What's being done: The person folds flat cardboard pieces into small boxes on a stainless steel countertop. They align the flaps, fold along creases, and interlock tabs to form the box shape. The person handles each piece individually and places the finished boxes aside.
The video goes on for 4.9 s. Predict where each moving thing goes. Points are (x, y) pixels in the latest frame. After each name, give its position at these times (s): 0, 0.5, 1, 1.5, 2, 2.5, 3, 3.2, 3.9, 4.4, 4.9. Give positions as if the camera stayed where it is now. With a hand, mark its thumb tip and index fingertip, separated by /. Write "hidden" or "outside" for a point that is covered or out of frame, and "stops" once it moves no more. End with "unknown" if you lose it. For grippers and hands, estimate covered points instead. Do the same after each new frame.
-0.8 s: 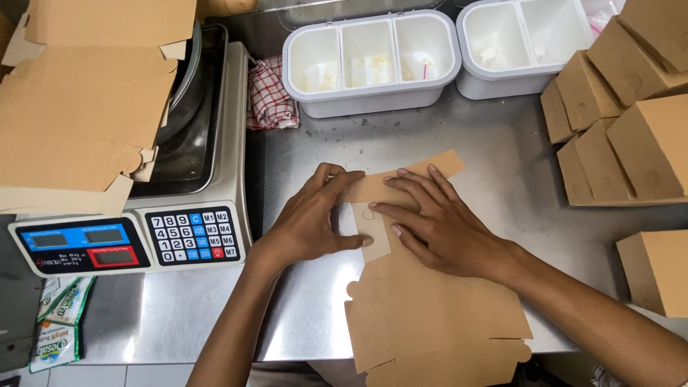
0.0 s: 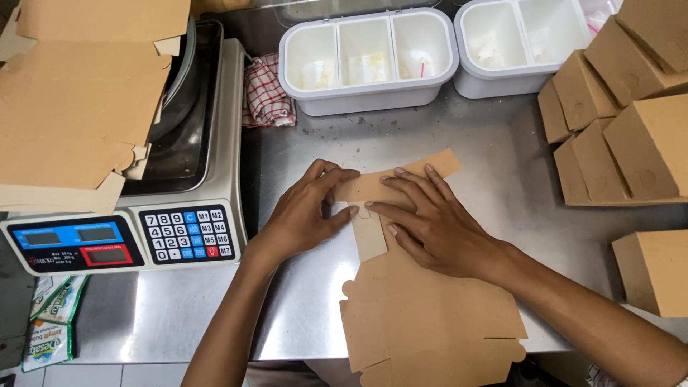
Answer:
flat brown cardboard box blank: (421, 277) (421, 274) (408, 266) (402, 225) (386, 179) (369, 192) (356, 206) (346, 204) (343, 216) (346, 221) (352, 227)
left hand: (348, 214)/(355, 178) (349, 231)/(352, 177) (381, 241)/(355, 165) (339, 179)/(320, 123) (269, 192)/(257, 185) (272, 219)/(296, 256) (365, 242)/(387, 247) (373, 233)/(378, 240) (370, 240)/(387, 199) (378, 240)/(396, 184) (382, 243)/(402, 193)
right hand: (393, 228)/(373, 211) (392, 228)/(374, 211) (453, 205)/(477, 187) (458, 176)/(462, 125) (483, 198)/(474, 161) (472, 245)/(455, 198) (420, 228)/(402, 236) (411, 243)/(383, 210) (420, 220)/(424, 212) (412, 214)/(412, 201) (405, 216)/(389, 209)

